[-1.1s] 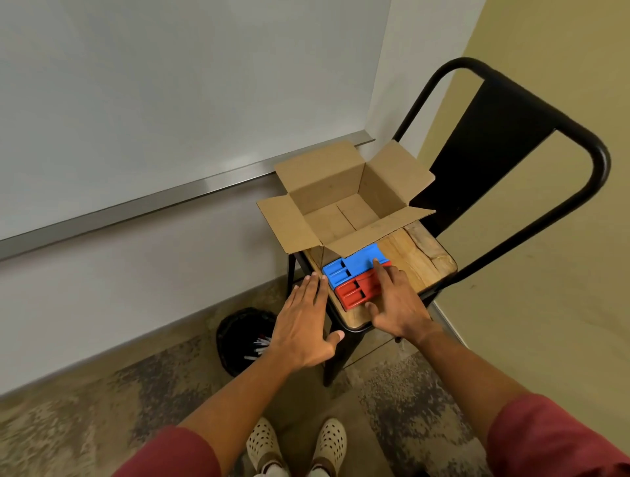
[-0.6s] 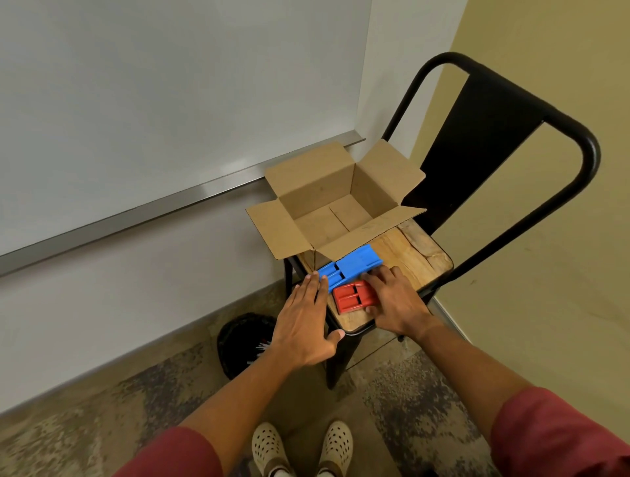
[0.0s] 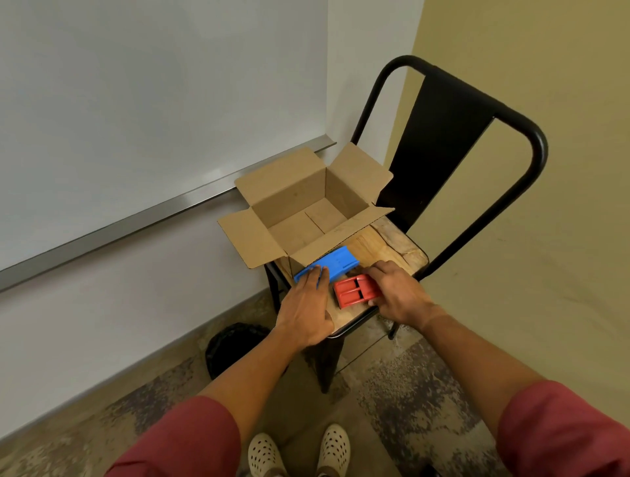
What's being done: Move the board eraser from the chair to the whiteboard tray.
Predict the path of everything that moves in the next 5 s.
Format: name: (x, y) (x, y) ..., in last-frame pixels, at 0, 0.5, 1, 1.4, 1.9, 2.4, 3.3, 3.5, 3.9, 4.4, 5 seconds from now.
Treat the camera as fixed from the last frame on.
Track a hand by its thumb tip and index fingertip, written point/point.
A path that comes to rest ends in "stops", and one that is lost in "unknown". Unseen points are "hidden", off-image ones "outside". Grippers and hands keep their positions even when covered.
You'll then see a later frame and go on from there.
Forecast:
red board eraser: (364, 288) (383, 282) (382, 279) (379, 276) (363, 276) (317, 297) (34, 351) outside outside outside outside
blue board eraser: (328, 265) (329, 265) (330, 266) (328, 270) (303, 290) (243, 314) outside outside outside outside outside
left hand: (326, 307)/(326, 262) (335, 291)/(342, 253) (334, 287)/(342, 255) (329, 290)/(335, 254) (308, 313)/(306, 279) (242, 337)/(241, 307) outside outside outside outside outside
right hand: (372, 302)/(361, 268) (389, 296)/(386, 264) (388, 292)/(385, 259) (383, 290)/(380, 258) (362, 292)/(360, 257) (314, 316)/(311, 285) (7, 386)/(9, 339) outside outside outside outside

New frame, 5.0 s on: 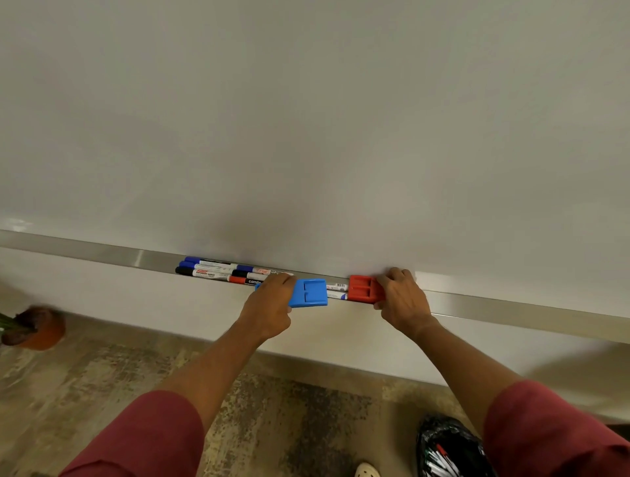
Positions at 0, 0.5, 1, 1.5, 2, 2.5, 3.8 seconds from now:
blue board eraser: (293, 293) (299, 293) (343, 301) (378, 317) (428, 308) (460, 299) (449, 300)
left hand: (292, 309)/(297, 275) (298, 308)/(306, 276) (331, 312)/(343, 284) (366, 329)/(378, 288) (395, 335)/(385, 271) (415, 338)/(392, 277) (403, 339)/(383, 282)
right hand: (377, 304)/(377, 279) (371, 304)/(375, 280) (349, 322)/(354, 281) (377, 332)/(383, 299) (440, 326)/(445, 295) (477, 320)/(479, 291) (467, 316)/(466, 294)

